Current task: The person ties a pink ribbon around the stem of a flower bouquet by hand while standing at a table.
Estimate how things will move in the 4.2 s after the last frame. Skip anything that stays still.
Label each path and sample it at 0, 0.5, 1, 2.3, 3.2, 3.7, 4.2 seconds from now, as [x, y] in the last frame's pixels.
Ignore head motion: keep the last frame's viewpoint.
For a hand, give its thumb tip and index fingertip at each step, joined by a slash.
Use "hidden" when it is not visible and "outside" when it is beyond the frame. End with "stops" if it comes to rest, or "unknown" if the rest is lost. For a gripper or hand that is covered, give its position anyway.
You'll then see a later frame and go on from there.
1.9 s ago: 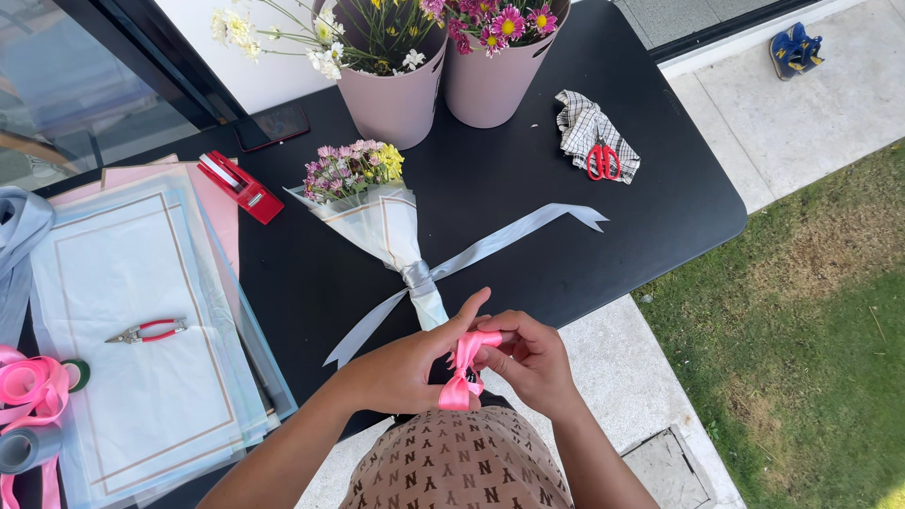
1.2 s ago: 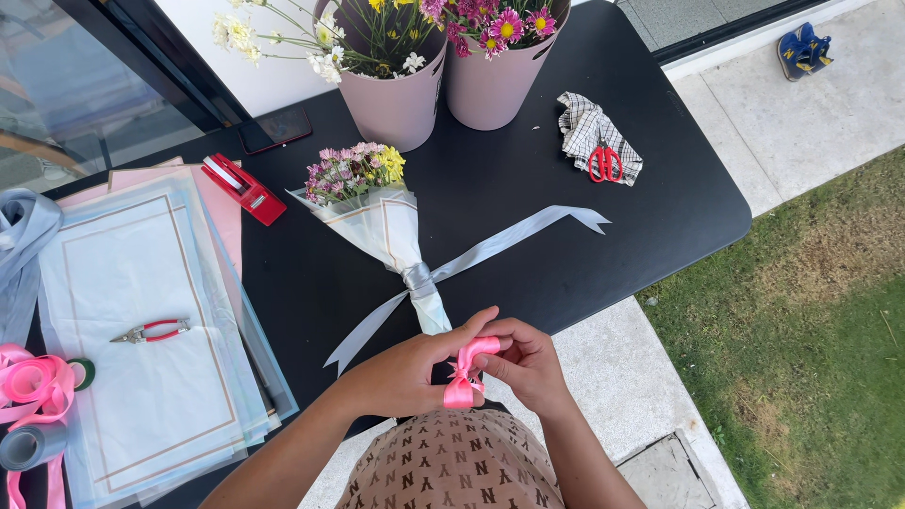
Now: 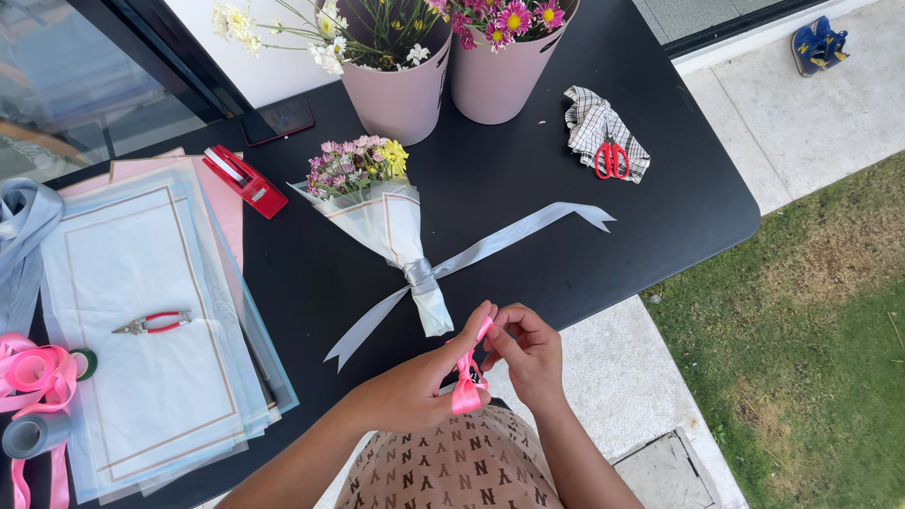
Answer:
pink satin ribbon bow: [467, 372] [459, 365] [451, 361] [465, 376] [458, 377] [463, 382] [464, 359]
left hand: [485, 392]/[486, 303] [475, 384]/[486, 310] [470, 385]/[468, 288] [481, 400]/[491, 316] [475, 401]/[470, 305] [485, 407]/[469, 307] [462, 375]/[464, 310]
right hand: [489, 329]/[489, 331] [485, 335]/[489, 340] [461, 354]/[476, 329] [476, 361]/[468, 344] [488, 364]/[489, 352] [498, 368]/[474, 338] [459, 386]/[443, 357]

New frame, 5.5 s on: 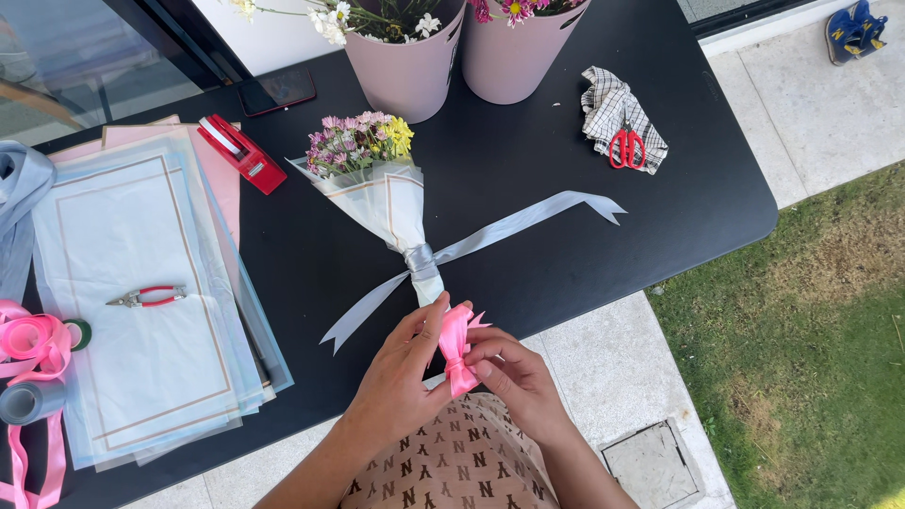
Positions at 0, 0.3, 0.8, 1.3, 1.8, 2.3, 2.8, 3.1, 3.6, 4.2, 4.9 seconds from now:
pink satin ribbon bow: [455, 355] [462, 370] [420, 371] [427, 368] [437, 371] [438, 362] [469, 372] [458, 375] [460, 372] [461, 382] [467, 386]
left hand: [468, 372]/[449, 295] [479, 398]/[459, 299] [422, 390]/[439, 288] [439, 395]/[444, 290] [445, 398]/[450, 298] [454, 388]/[435, 275] [465, 407]/[464, 304] [467, 404]/[449, 293] [475, 400]/[458, 295] [471, 418]/[465, 308] [477, 415]/[467, 316]
right hand: [473, 369]/[462, 365] [478, 369]/[457, 347] [445, 376]/[418, 337] [435, 395]/[430, 385] [469, 349]/[465, 351] [485, 359]/[484, 360] [504, 320]/[501, 323] [489, 352]/[483, 347] [466, 383]/[457, 375] [482, 370]/[470, 356] [496, 346]/[494, 338]

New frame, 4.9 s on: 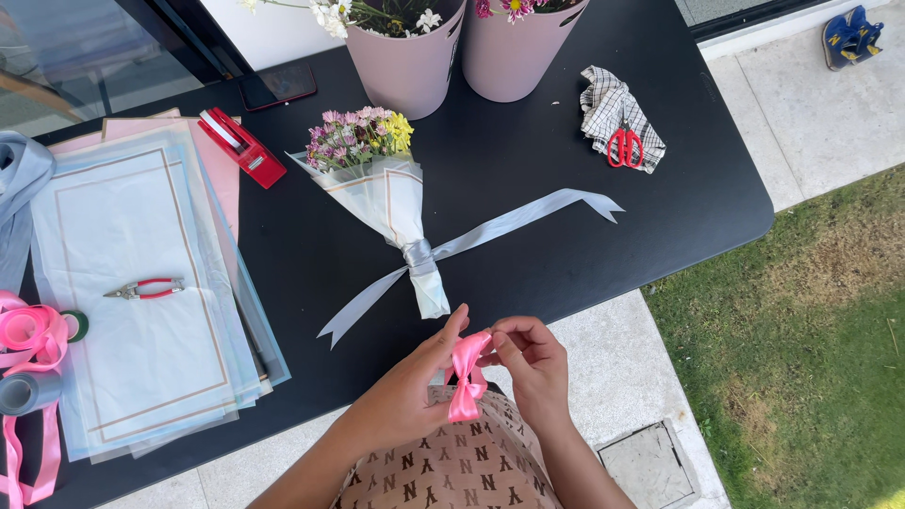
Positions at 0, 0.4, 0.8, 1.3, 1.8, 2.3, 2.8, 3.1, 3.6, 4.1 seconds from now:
pink satin ribbon bow: [465, 376] [462, 374] [450, 373] [437, 358] [458, 366] [430, 357] [443, 355] [425, 341] [407, 321] [399, 314]
left hand: [474, 405]/[465, 307] [475, 403]/[457, 298] [464, 394]/[455, 298] [450, 372]/[439, 291] [465, 389]/[466, 301] [418, 370]/[439, 304] [436, 369]/[460, 307] [438, 372]/[447, 291] [412, 344]/[414, 278] [404, 344]/[418, 265]
right hand: [494, 338]/[492, 330] [488, 338]/[483, 338] [503, 328]/[499, 335] [526, 317]/[520, 323] [470, 341]/[463, 344] [575, 306]/[573, 309] [468, 329]/[465, 304] [464, 318]/[462, 289] [533, 296]/[534, 292] [430, 322]/[419, 274]

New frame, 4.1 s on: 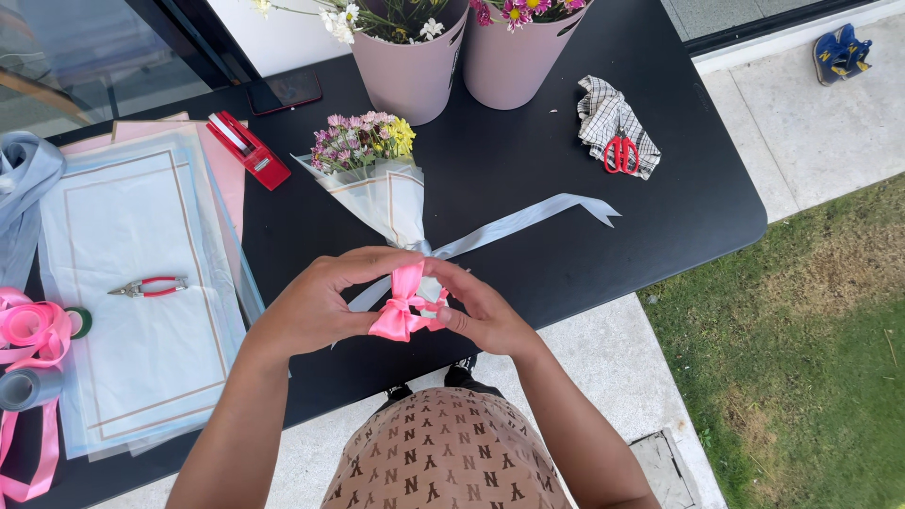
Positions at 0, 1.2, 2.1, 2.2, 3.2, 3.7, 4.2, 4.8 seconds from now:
pink satin ribbon bow: [402, 304] [484, 312] [469, 284] [465, 283] [402, 289] [395, 286] [404, 263] [400, 260]
left hand: [406, 331]/[420, 255] [477, 322]/[504, 261] [463, 282]/[456, 266] [458, 284]/[447, 272] [388, 295]/[386, 298] [381, 291]/[385, 293] [397, 268]/[393, 278] [386, 258]/[384, 267]
right hand: [431, 313]/[421, 268] [479, 308]/[474, 310] [471, 283]/[473, 296] [466, 282]/[468, 295] [411, 289]/[413, 301] [400, 281]/[403, 293] [413, 274]/[415, 257] [414, 275]/[420, 266]

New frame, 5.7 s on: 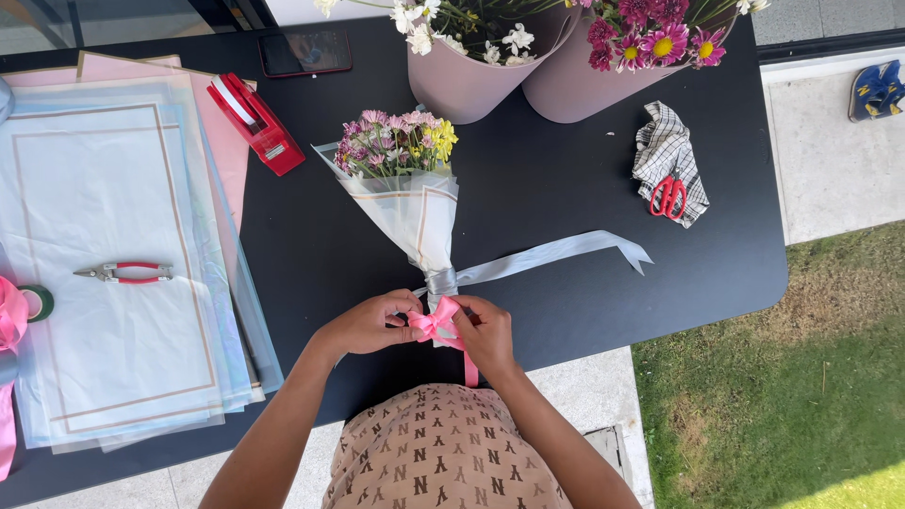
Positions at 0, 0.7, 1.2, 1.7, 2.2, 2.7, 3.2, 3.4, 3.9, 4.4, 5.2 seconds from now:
pink satin ribbon bow: [433, 322] [439, 309] [445, 299] [444, 284] [446, 290] [445, 292] [450, 293] [445, 291] [446, 299] [441, 295] [440, 293]
left hand: [427, 334]/[417, 333] [431, 318]/[424, 320] [435, 310]/[430, 310] [431, 291]/[428, 289] [433, 286]/[431, 288] [426, 285]/[425, 296] [446, 296]/[430, 299] [439, 293]/[425, 301] [436, 301]/[430, 301] [433, 302]/[429, 300] [431, 294]/[427, 294]
right hand: [451, 306]/[449, 300] [459, 301]/[466, 310] [463, 291]/[471, 301] [459, 276]/[475, 292] [463, 287]/[471, 297] [464, 290]/[463, 296] [467, 291]/[465, 292] [467, 290]/[464, 296] [459, 301]/[460, 290] [432, 298]/[431, 288] [448, 292]/[444, 284]

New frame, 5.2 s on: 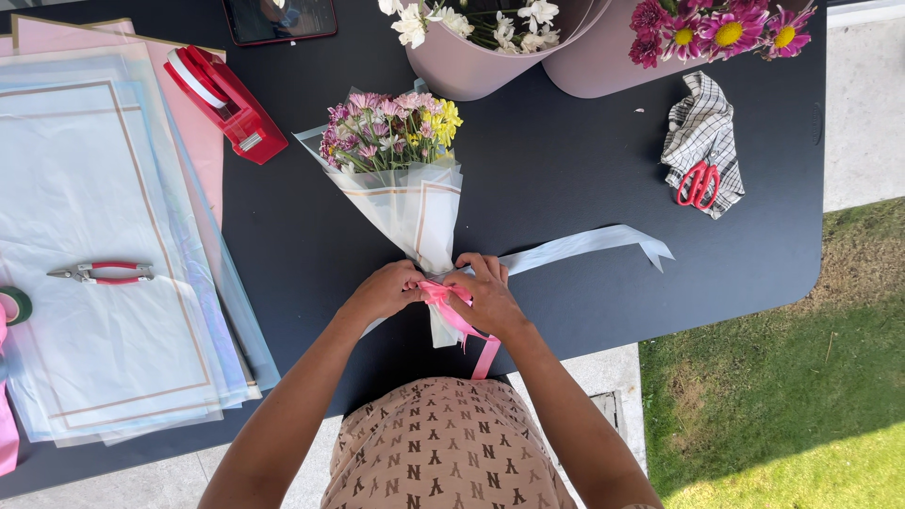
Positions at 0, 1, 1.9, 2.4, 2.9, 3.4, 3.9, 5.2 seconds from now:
pink satin ribbon bow: [440, 296] [443, 291] [441, 290] [442, 288] [442, 288] [444, 287] [452, 281] [457, 283]
left hand: [430, 296]/[426, 294] [429, 295]/[425, 294] [424, 294]/[420, 292] [422, 293]/[421, 289] [424, 295]/[424, 288] [427, 286]/[428, 280] [444, 287]/[445, 273] [444, 285]/[446, 275]
right hand: [448, 296]/[444, 286] [448, 307]/[459, 303] [467, 298]/[468, 295] [464, 301]/[470, 293] [453, 305]/[463, 292] [458, 304]/[461, 296] [456, 296]/[460, 289] [462, 322]/[466, 307]

